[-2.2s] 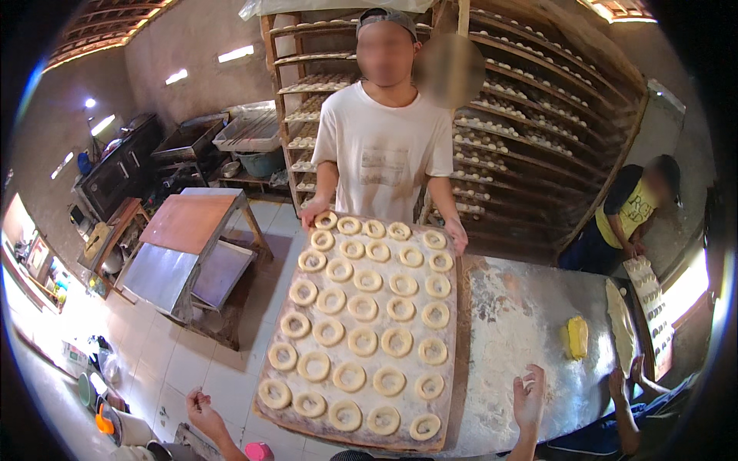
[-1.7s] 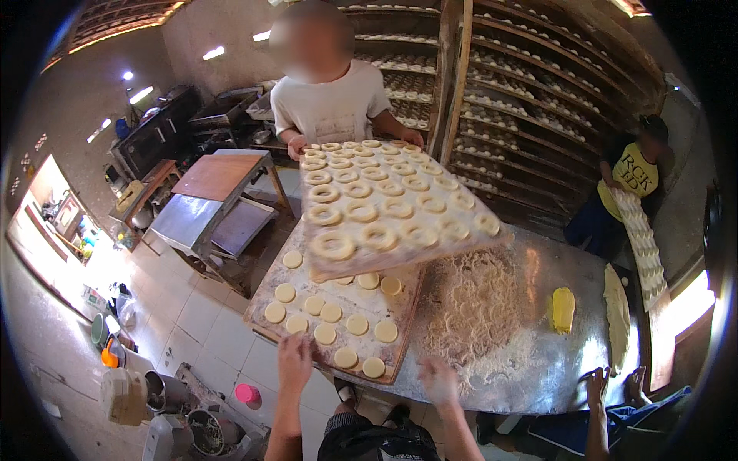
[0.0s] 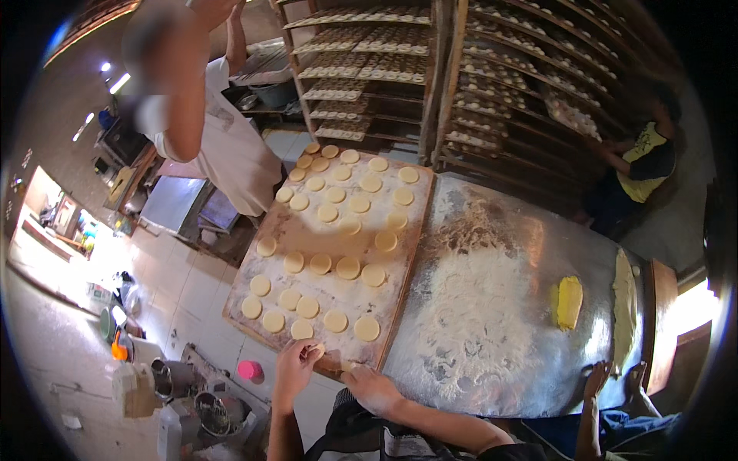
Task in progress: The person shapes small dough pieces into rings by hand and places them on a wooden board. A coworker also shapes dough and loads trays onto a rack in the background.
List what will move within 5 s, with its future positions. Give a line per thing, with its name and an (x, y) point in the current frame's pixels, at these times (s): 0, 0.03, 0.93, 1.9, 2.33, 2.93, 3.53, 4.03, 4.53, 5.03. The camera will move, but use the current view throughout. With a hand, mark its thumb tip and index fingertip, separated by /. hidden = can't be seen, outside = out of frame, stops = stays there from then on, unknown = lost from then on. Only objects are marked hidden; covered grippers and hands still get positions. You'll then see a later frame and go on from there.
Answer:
dough piece: (316, 349) (318, 352) hidden (456, 325) stops
dough piece: (349, 366) (351, 365) hidden (483, 323) stops
dough piece: (336, 320) (336, 320) (336, 320) (338, 320) (442, 308) (468, 291) stops
dough piece: (367, 328) (367, 328) (367, 328) (366, 331) (468, 307) (484, 305) stops
dough piece: (302, 331) (302, 331) (302, 331) (302, 331) (302, 331) (385, 316) (463, 295) (447, 304) stops
dough piece: (308, 307) (308, 307) (308, 307) (308, 307) (308, 307) (307, 305) (504, 317) (496, 321) (483, 334) (412, 357)
left hand: (318, 350)/(315, 340) (318, 355)/(315, 345) (447, 333)/(453, 323) (337, 330)/(341, 314) (442, 308)/(448, 297) (309, 330)/(297, 326) (463, 284)/(458, 277) (489, 329)/(484, 323) (476, 345)/(474, 331) (405, 357)/(411, 342)
right hand: (349, 384)/(348, 372) (350, 386)/(348, 374) (476, 322)/(481, 312) (373, 335)/(367, 324) (472, 303)/(478, 298) (304, 312)/(310, 297) (499, 317)/(505, 308) (495, 323)/(501, 312) (481, 325)/(497, 303) (432, 339)/(424, 323)

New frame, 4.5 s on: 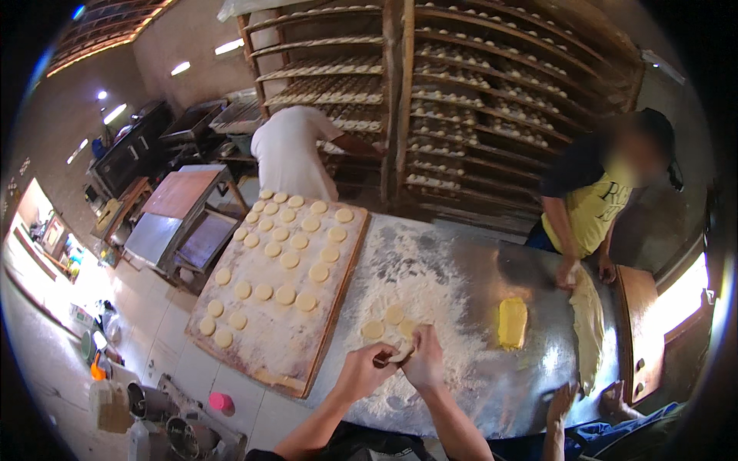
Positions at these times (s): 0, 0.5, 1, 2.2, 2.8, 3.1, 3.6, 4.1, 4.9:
dough piece: (382, 349) (382, 349) (382, 349) (382, 349) (375, 352) (381, 348) (362, 354) (342, 366) (302, 369)
dough piece: (400, 354) (331, 371) (293, 358) (300, 337) stops
left hand: (395, 364)/(393, 351) (321, 369)/(326, 356) (289, 352)/(290, 342) (305, 328)/(298, 304) (308, 335)/(299, 315) (355, 351)/(354, 344) (356, 356)/(354, 335) (330, 353)/(327, 343) (292, 351)/(296, 347)
right hand: (402, 346)/(413, 324) (349, 356)/(347, 345) (286, 356)/(302, 334) (320, 334)/(352, 317) (362, 351)/(378, 347) (378, 349)/(389, 344) (365, 354)/(377, 328) (352, 347)/(339, 333) (301, 360)/(304, 344)

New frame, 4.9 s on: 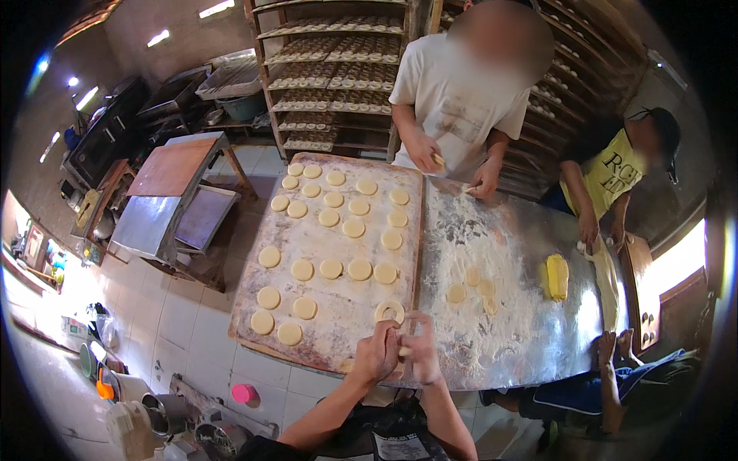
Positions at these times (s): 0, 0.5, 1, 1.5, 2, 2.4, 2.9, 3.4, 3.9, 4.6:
dough piece: (404, 349) (379, 357) stops
dough piece: (457, 294) (457, 294) (457, 294) (457, 292) (478, 308) (479, 320) (467, 328) (430, 343) (380, 334) (344, 351)
left hand: (392, 331)/(394, 327) (375, 324)/(359, 303) (367, 336)/(379, 320) (415, 320)/(411, 316) (468, 312)/(457, 302) (476, 327)/(467, 319) (457, 332)/(454, 310) (407, 326)/(404, 319) (360, 321)/(361, 319) (332, 317)/(315, 302)
right hand: (418, 340)/(405, 321) (398, 336)/(424, 318) (395, 337)/(397, 319) (456, 294)/(464, 285) (471, 315)/(474, 294) (470, 321)/(475, 294) (494, 314)/(469, 299) (446, 325)/(418, 304) (372, 325)/(373, 303) (359, 324)/(382, 291)

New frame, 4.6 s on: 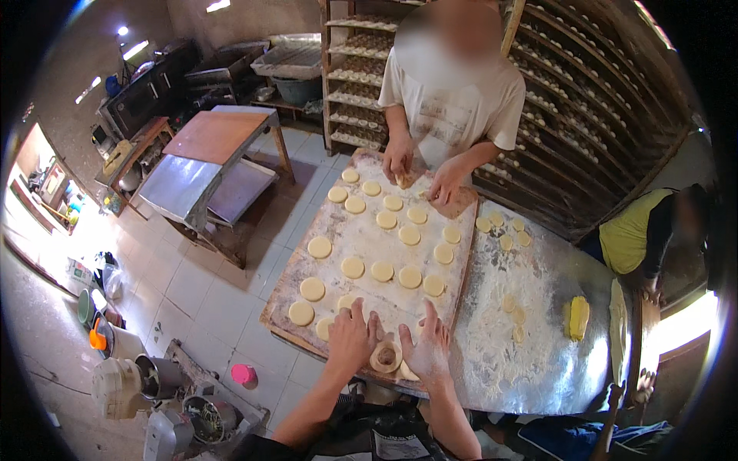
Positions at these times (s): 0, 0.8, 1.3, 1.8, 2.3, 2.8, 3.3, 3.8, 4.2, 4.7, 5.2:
dough piece: (517, 333) (517, 333) (512, 333) (520, 349) (507, 350) (489, 352) (429, 332) (423, 321) (394, 320) stops
left hand: (375, 319)/(359, 302) (374, 354)/(367, 322) (468, 342)/(471, 330) (515, 357)/(511, 347) (501, 351)/(502, 328) (470, 337)/(466, 327) (417, 317)/(417, 302) (413, 307)/(410, 297) (390, 295)/(373, 270) (383, 318)/(372, 290) (330, 337)/(325, 331)
right hand: (402, 330)/(430, 302) (412, 350)/(418, 334) (509, 333)/(515, 327) (519, 355)/(529, 334) (537, 340)/(519, 330) (520, 333)/(489, 316) (439, 333)/(432, 306) (440, 303)/(434, 285) (412, 303)/(440, 274) (399, 323)/(416, 288) (342, 310)/(342, 295)

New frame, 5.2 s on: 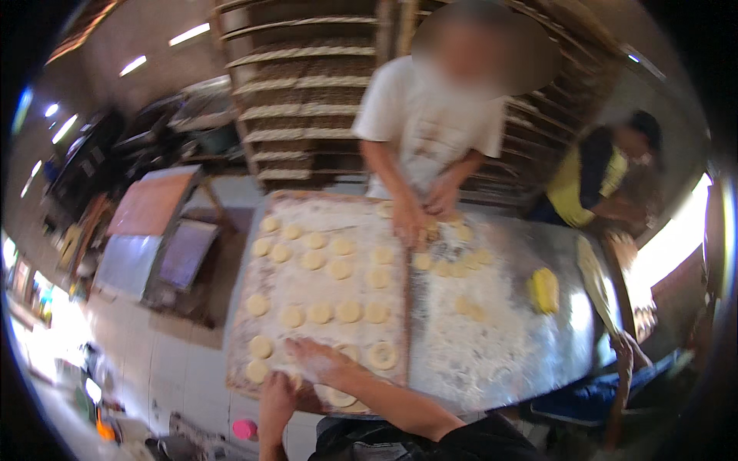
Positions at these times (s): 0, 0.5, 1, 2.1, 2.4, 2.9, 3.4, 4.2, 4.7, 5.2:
dough piece: (293, 380) (461, 354) (464, 347) stops
dough piece: hidden (485, 342) (492, 346) (464, 345) (441, 360) (387, 370) (339, 376) (306, 393) stops
left hand: (293, 385)/(287, 381) (457, 357)/(458, 346) (482, 352)/(476, 342) (455, 349)/(459, 337) (428, 361)/(421, 348) (373, 359)/(375, 358) (329, 363)/(330, 359) (271, 370)/(249, 363) (307, 390)/(282, 376) (273, 377)/(256, 367)
right hand: (296, 358)/(292, 344) (487, 342)/(487, 332) (494, 344)/(500, 338) (470, 346)/(465, 330) (459, 352)/(449, 338) (387, 374)/(373, 359) (331, 379)/(327, 347) (301, 365)/(304, 332) (313, 384)/(301, 357) (260, 354)/(257, 337)

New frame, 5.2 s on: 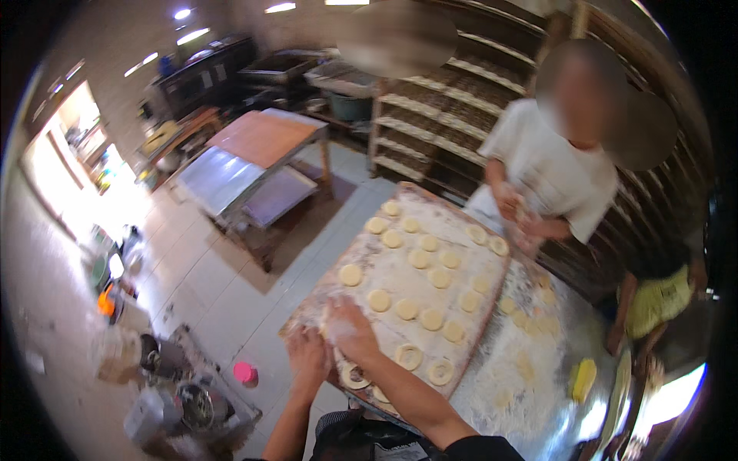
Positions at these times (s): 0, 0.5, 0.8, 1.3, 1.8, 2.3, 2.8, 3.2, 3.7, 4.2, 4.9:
dough piece: (318, 325) (316, 316) (436, 359) (506, 367) stops
dough piece: (334, 309) (334, 313) (490, 365) (536, 396) (538, 404) (529, 412) (509, 420) (478, 402) (423, 378) (392, 337) (380, 342)
left hand: (326, 345)/(316, 330) (317, 332)/(320, 324) (432, 364)/(442, 356) (506, 377)/(516, 363) (527, 409)/(522, 402) (514, 407)/(528, 394) (499, 404)/(498, 392) (469, 390)/(471, 383) (411, 361)/(412, 351) (390, 323)/(388, 319) (374, 344)/(366, 310)
right hand: (329, 319)/(332, 303) (328, 314)/(332, 307) (482, 368)/(486, 363) (531, 398)/(540, 394) (532, 411)/(541, 399) (516, 410)/(532, 384) (524, 401)/(508, 379) (482, 396)/(479, 366) (444, 362)/(423, 338) (397, 320)/(395, 308) (383, 340)/(398, 314)

